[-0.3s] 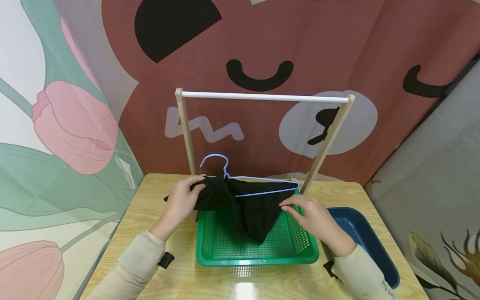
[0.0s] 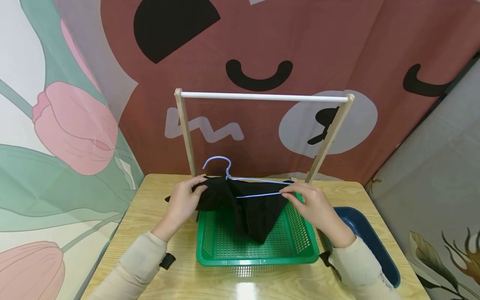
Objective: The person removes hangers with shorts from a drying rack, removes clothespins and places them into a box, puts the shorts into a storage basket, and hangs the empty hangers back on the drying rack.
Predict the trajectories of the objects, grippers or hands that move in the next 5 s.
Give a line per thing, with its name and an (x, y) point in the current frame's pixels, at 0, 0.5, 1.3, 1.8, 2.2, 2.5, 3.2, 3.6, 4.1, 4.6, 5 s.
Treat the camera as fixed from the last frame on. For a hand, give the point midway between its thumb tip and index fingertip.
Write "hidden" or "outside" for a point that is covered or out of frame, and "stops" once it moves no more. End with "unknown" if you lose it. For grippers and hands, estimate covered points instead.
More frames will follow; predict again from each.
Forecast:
black shorts: (246, 204) (247, 204) (249, 204) (248, 205) (244, 206) (242, 206) (241, 208) (241, 209) (241, 209) stops
light blue wire hanger: (231, 186) (236, 188) (240, 187) (252, 184) (268, 181) (279, 179) (290, 180) (295, 178) (291, 181) stops
left hand: (210, 183) (215, 183) (219, 183) (212, 177) (201, 175) (199, 178) (199, 183) (202, 187) (219, 204) (230, 225) (231, 223)
right hand: (284, 196) (280, 184) (278, 181) (290, 181) (306, 180) (318, 179) (331, 182) (337, 181) (332, 182) (329, 186) (329, 187)

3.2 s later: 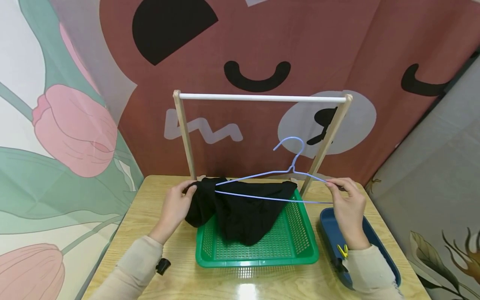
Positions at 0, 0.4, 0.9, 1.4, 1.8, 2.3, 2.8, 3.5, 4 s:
light blue wire hanger: (289, 181) (294, 179) (290, 181) (287, 184) (287, 184) (286, 187) (286, 189) stops
left hand: (198, 184) (201, 188) (219, 205) (230, 226) (230, 224) (214, 200) (197, 181) (186, 150) (190, 134)
right hand: (330, 182) (336, 181) (331, 183) (328, 186) (328, 187) (328, 188) (326, 188) (324, 191) (323, 193)

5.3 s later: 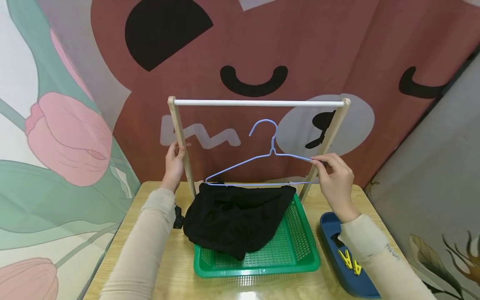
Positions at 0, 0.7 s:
light blue wire hanger: (274, 166) (276, 139)
right hand: (315, 159) (320, 128)

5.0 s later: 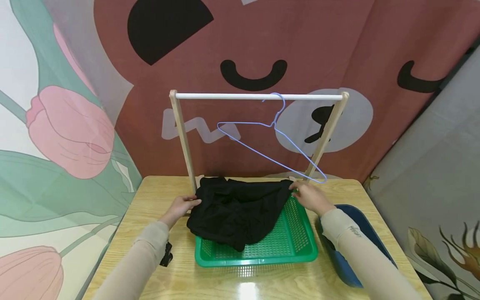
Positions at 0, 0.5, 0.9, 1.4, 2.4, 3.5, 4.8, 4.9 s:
left hand: (200, 199) (204, 203) (202, 207) (204, 207) (203, 204) (203, 204) (206, 196) (211, 193)
right hand: (293, 193) (288, 185) (288, 184) (280, 193) (255, 243) (297, 203) (304, 208) (304, 208)

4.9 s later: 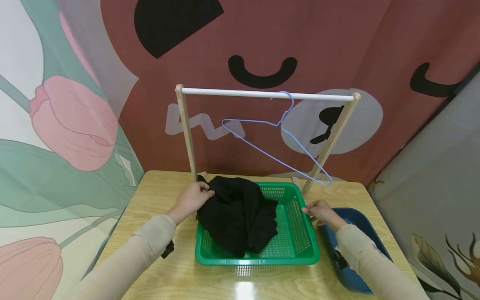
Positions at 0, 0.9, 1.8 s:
black shorts: (236, 214) (248, 221) (252, 226)
left hand: (214, 191) (279, 239) (256, 212)

